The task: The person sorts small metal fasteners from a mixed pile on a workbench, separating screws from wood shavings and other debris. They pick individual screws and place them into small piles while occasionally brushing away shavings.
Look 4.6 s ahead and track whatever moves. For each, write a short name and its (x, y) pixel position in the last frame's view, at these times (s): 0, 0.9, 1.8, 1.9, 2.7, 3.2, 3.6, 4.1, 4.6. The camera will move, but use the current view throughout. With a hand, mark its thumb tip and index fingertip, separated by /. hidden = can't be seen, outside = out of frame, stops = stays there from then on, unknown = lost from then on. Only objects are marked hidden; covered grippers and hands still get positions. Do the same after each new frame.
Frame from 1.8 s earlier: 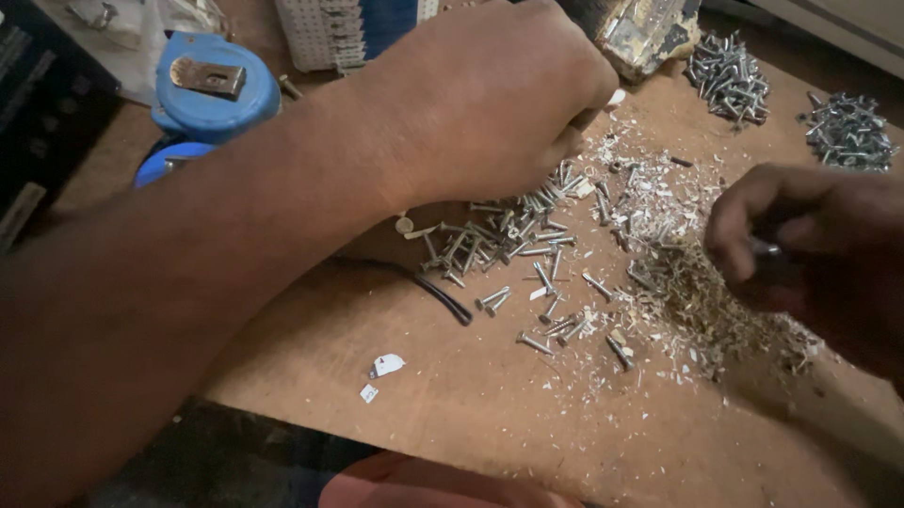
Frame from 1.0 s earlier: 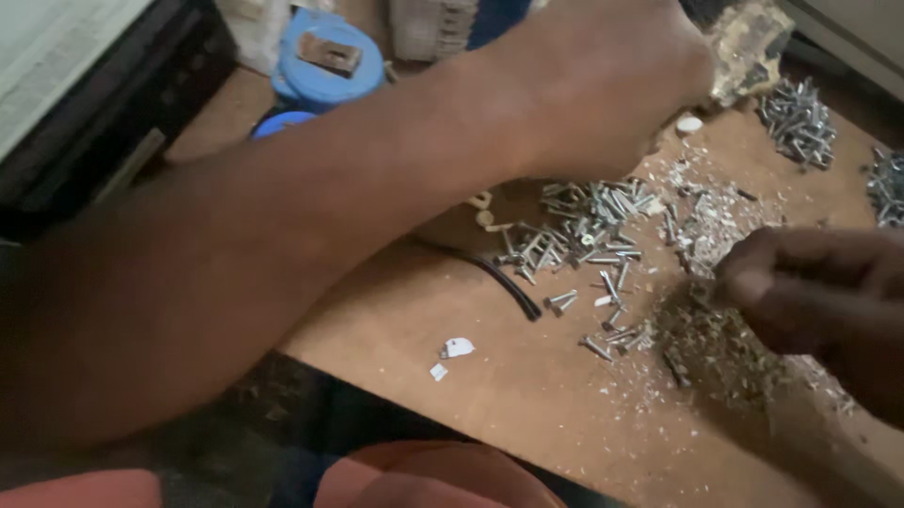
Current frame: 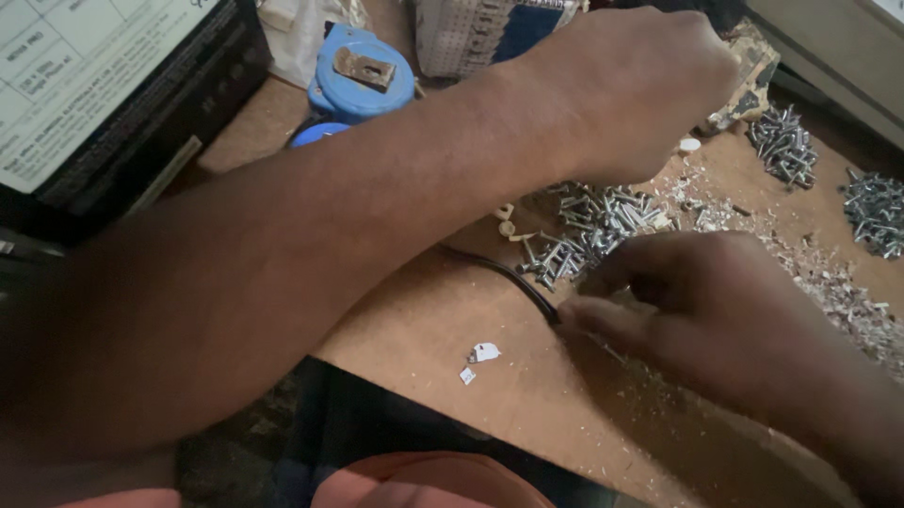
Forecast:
handful of small silver screws: hidden hidden hidden hidden hidden hidden (730, 316) (754, 303) (746, 310)
left hand: (650, 113)/(672, 101) (640, 117)/(657, 108) (628, 128)/(633, 120) (630, 131)/(644, 121) (621, 205)/(632, 185) (596, 234)/(625, 217) (593, 189)/(615, 203) (605, 170)/(656, 183) (587, 95)/(599, 95)
right hand: (580, 311)/(589, 298) (635, 336)/(645, 330) (653, 295)/(625, 271) (696, 290)/(672, 274) (685, 303)/(664, 264) (714, 295)/(689, 261) (666, 294)/(659, 277) (703, 278)/(684, 246) (695, 292)/(680, 250)

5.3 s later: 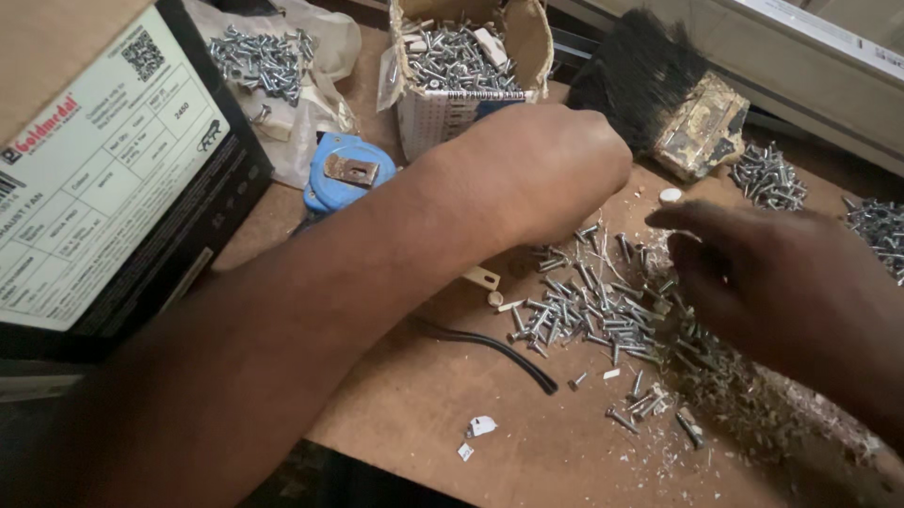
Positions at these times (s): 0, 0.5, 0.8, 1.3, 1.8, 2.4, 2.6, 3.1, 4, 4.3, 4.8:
thin white plastic strand: (609, 260) (609, 260) (609, 260) (609, 260) (609, 260) (609, 260) (609, 260) (609, 260) (669, 278) (696, 287) (690, 305)
left hand: (559, 197)/(566, 193) (559, 211)/(576, 206) (553, 215)/(561, 213) (575, 222)/(574, 214) (581, 221)/(584, 210) (519, 185)/(525, 171) (521, 168)/(531, 158) (532, 219)/(543, 196) (585, 267)/(600, 271) (587, 268)/(598, 264) (604, 282)/(601, 267)
right hand: (681, 251)/(663, 231) (670, 256)/(652, 242) (692, 335)/(663, 293) (708, 289)/(690, 267) (709, 269)/(714, 263) (801, 237)/(803, 290) (744, 292)/(727, 305) (714, 298)/(684, 263) (687, 321)/(674, 276) (684, 318)/(676, 278) (674, 330)/(665, 295)

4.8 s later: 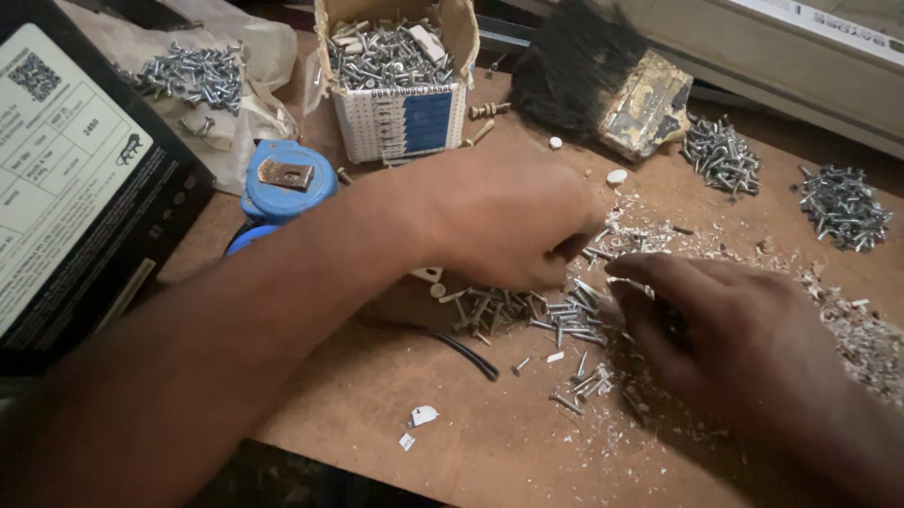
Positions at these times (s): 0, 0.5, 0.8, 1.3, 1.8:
left hand: (547, 265)/(546, 251) (624, 271)/(633, 234) (625, 272)/(626, 255) (546, 292)/(555, 289) (540, 310)/(542, 295)
right hand: (626, 309)/(618, 275) (654, 279)/(654, 265) (780, 234)/(745, 266) (635, 282)/(642, 296) (600, 318)/(591, 304)

